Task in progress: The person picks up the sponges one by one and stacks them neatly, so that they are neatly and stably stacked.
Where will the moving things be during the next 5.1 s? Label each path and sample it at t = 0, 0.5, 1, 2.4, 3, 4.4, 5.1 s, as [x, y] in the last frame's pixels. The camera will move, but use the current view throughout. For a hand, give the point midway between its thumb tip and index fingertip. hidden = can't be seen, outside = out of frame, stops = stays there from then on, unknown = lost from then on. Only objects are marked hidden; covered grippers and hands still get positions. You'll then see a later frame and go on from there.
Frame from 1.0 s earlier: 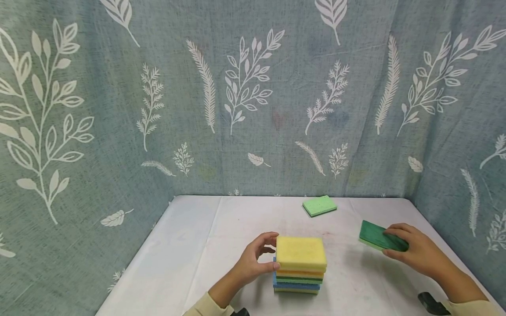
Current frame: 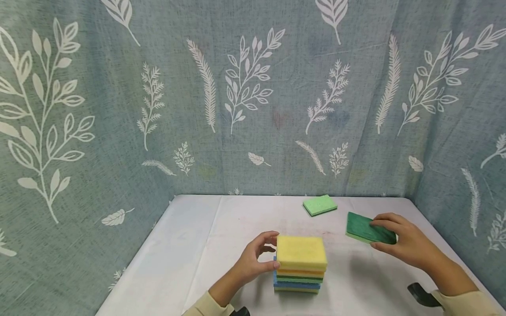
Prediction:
dark green scouring sponge: [371, 230] [362, 229] [353, 227] [322, 232] [311, 237] [302, 245] [303, 245]
right hand: [359, 234] [351, 233] [342, 231] [312, 236] [301, 240] [292, 249] [293, 249]

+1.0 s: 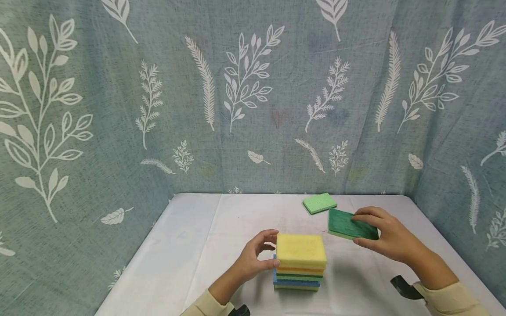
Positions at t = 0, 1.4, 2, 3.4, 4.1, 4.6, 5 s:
dark green scouring sponge: [353, 226] [321, 231] [310, 236] [301, 243] stops
right hand: [342, 230] [312, 235] [301, 239] [292, 248] stops

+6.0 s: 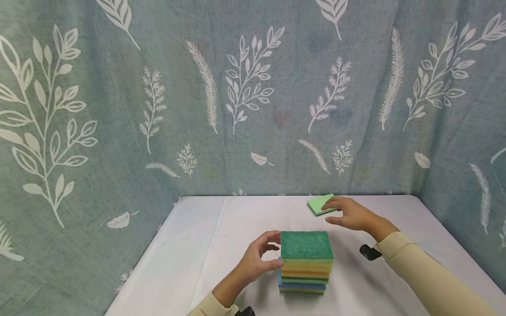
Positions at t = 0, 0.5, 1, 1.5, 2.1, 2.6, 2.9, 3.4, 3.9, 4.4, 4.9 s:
light green sponge: [323, 205] [323, 205] [320, 204] [320, 204] [320, 204] [326, 204] [327, 204] [329, 206] [329, 207] [329, 213] [332, 213]
right hand: [312, 214] [314, 211] [315, 209] [314, 208] [317, 208] [321, 211] [322, 211] [322, 212] [323, 213] [322, 217] [324, 218]

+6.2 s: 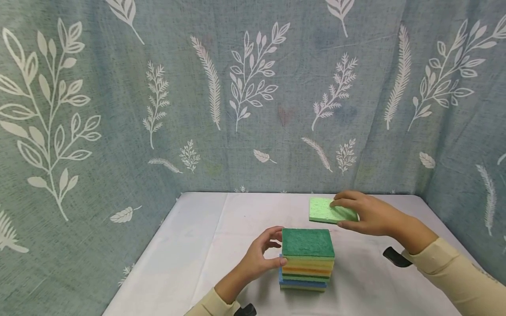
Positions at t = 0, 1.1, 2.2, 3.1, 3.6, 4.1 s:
light green sponge: [333, 211] [322, 220] [313, 231] [309, 236] stops
right hand: [324, 215] [314, 225] [305, 236] [301, 242] stops

